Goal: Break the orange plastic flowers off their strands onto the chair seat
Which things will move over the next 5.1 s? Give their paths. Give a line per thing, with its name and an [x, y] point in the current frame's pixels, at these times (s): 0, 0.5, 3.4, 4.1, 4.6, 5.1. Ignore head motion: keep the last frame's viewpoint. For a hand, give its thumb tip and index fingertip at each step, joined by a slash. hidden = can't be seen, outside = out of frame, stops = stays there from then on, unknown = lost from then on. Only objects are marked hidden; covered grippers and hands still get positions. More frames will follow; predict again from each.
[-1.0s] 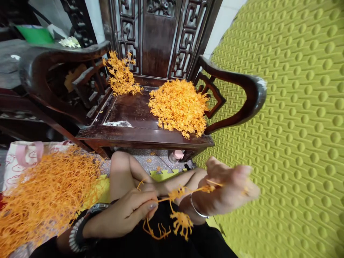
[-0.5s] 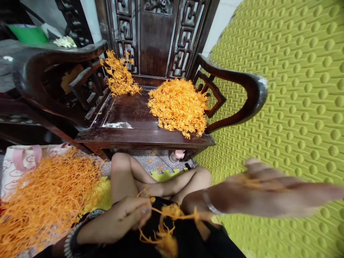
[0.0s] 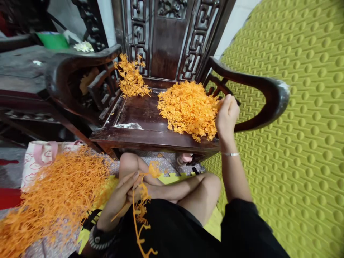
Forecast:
orange plastic flower strand: [140, 204] [130, 170] [154, 202] [164, 220] [146, 187] [145, 164]
left hand: [139, 172]/[134, 183] [135, 160]/[132, 168] [165, 170]/[159, 185] [176, 191]/[168, 209] [156, 166]/[148, 180] [140, 154]/[136, 158]
right hand: [228, 95]/[216, 104] [180, 128]/[187, 107] [203, 144]/[189, 159] [220, 154]/[211, 182] [219, 86]/[221, 100] [201, 90]/[211, 85]

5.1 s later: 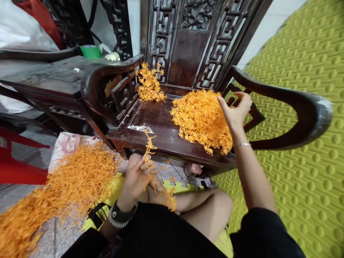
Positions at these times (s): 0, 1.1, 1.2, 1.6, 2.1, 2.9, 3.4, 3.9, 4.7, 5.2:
orange plastic flower strand: [150, 168] [155, 181] [156, 179] [156, 187] [163, 188] [184, 185] [185, 215] [150, 189] [165, 177] [160, 218]
right hand: [217, 101]/[229, 97] [179, 169]/[166, 170] [183, 171]/[167, 167] [203, 175]/[183, 171] [210, 164]/[197, 182] [207, 162]/[199, 176] [260, 174]/[258, 214] unknown

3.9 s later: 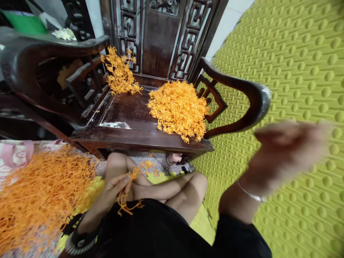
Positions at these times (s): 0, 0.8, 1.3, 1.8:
orange plastic flower strand: [131, 188] [145, 172] [142, 215] [135, 197]
left hand: [131, 177]/[126, 193] [141, 163]/[139, 178] [148, 193]/[141, 211] [130, 176]/[124, 191]

